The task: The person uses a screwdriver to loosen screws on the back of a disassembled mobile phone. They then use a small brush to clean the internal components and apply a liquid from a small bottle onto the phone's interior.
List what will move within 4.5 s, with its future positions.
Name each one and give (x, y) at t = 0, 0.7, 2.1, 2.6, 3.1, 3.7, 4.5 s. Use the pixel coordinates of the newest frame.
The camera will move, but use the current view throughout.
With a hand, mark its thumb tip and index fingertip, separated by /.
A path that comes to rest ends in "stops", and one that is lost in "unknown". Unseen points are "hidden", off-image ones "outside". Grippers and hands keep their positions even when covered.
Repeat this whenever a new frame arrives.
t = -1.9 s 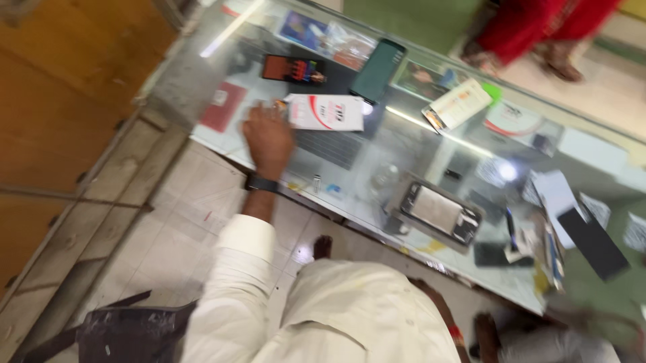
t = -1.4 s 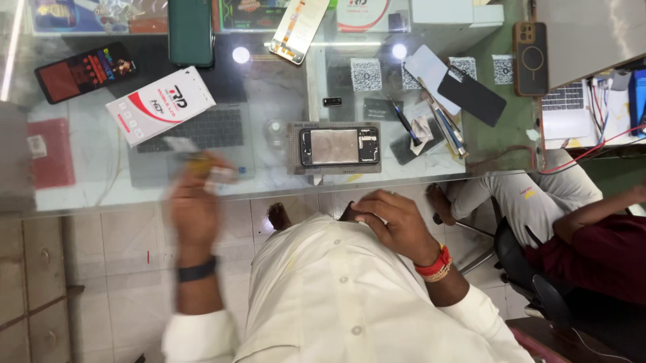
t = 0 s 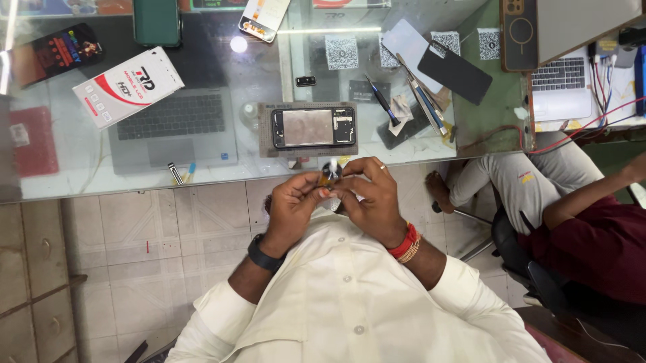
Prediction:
yellow glue tube: (328, 177) (350, 182) (409, 158) (443, 146) (408, 134) (332, 117) (291, 138)
small white tube cap: hidden (329, 178) (364, 119) (408, 89) hidden hidden hidden
left hand: (325, 189)/(330, 175) (333, 181)/(339, 168) (369, 127)/(369, 123) (386, 105)/(404, 95) (360, 158)/(346, 111) (368, 181)/(352, 124) (348, 146)/(338, 112)
right hand: (337, 191)/(337, 183) (362, 185)/(351, 172) (409, 168)/(401, 157) (447, 153)/(438, 145) (415, 140)/(407, 134) (347, 123)/(345, 108) (308, 134)/(301, 125)

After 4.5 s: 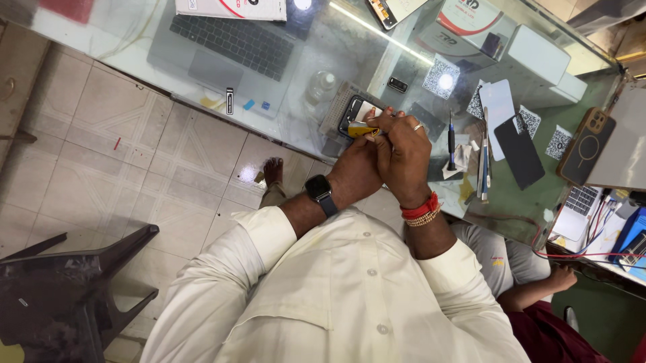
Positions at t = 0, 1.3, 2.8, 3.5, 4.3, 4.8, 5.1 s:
yellow glue tube: (362, 131) (357, 127) (366, 111) (370, 102) (378, 101) (385, 106) (388, 109)
left hand: (390, 162)/(401, 127) (394, 164)/(399, 136) (384, 164)/(389, 147) (387, 163)/(393, 145) (389, 165)/(396, 145) (382, 174)/(393, 140) (378, 190)/(392, 141)
right hand: (372, 134)/(373, 123) (375, 127)/(368, 119) (386, 114)/(378, 104) (388, 100)/(383, 95) (395, 100)/(392, 94) (406, 106)/(400, 100) (408, 110)/(403, 104)

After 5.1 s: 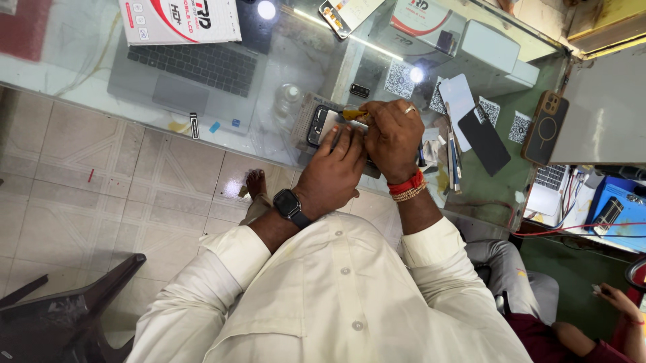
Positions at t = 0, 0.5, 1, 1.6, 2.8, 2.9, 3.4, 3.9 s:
yellow glue tube: (353, 115) (363, 119) (371, 124) (381, 128) (399, 139) (402, 141) (400, 148) (397, 158)
right hand: (373, 113)/(366, 109) (380, 118)/(374, 114) (390, 122)/(384, 117) (397, 128)/(394, 122) (414, 142)/(413, 135) (415, 143)/(415, 136) (410, 156)/(412, 149) (402, 167)/(407, 159)

